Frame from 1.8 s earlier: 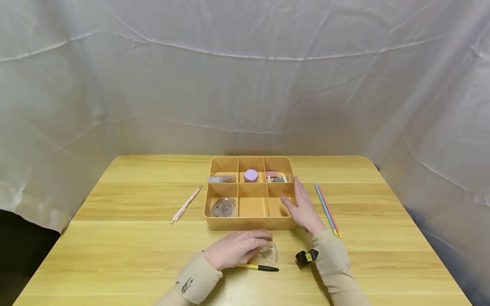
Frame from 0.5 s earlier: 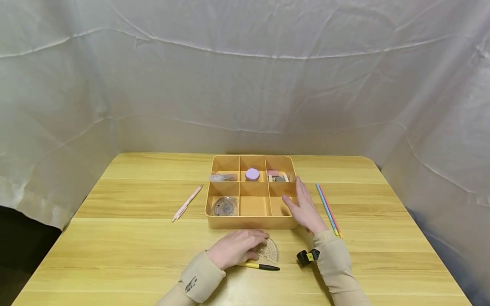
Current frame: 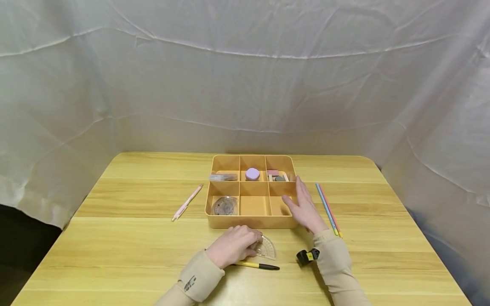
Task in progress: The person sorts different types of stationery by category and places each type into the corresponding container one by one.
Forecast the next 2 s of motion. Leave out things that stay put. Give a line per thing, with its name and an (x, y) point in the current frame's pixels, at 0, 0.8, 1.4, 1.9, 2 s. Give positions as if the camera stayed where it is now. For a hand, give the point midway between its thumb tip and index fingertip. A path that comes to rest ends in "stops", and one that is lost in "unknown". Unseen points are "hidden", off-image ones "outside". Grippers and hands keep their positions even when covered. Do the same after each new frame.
clear plastic semicircular protractor: (263, 248) (262, 247) (254, 243) (244, 229) hidden
left hand: (257, 253) (258, 251) (252, 245) (243, 230) unknown

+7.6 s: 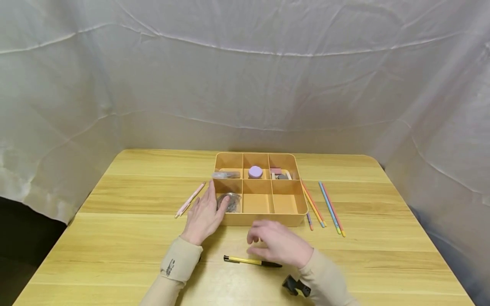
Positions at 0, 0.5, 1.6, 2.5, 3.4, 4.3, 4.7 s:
yellow and black pen: (253, 262) (250, 261) (250, 261) (253, 250) (248, 229) (256, 203) (264, 196)
right hand: (251, 247) (251, 265) (251, 264) (260, 252) (251, 232) (257, 210) (263, 203)

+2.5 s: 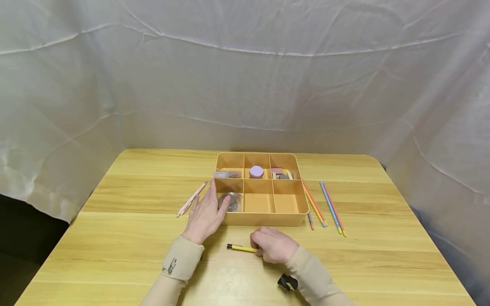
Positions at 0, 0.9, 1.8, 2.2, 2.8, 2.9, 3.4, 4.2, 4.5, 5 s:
yellow and black pen: (254, 250) (249, 229) (258, 202) (265, 195) (272, 191) (272, 192) (273, 192) (271, 197) (270, 199) (266, 198)
right hand: (261, 251) (252, 232) (258, 210) (264, 202) (271, 194) (271, 194) (274, 191) (272, 200) stops

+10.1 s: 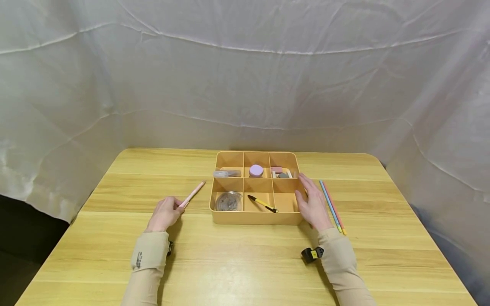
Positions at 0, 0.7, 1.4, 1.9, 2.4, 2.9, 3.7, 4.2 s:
pale pink pen: (190, 197) (183, 186) (179, 160) (193, 157) (221, 167) (234, 185) (247, 202) hidden
left hand: (185, 208) (179, 197) (175, 176) (183, 172) (205, 178) (227, 191) (249, 207) unknown

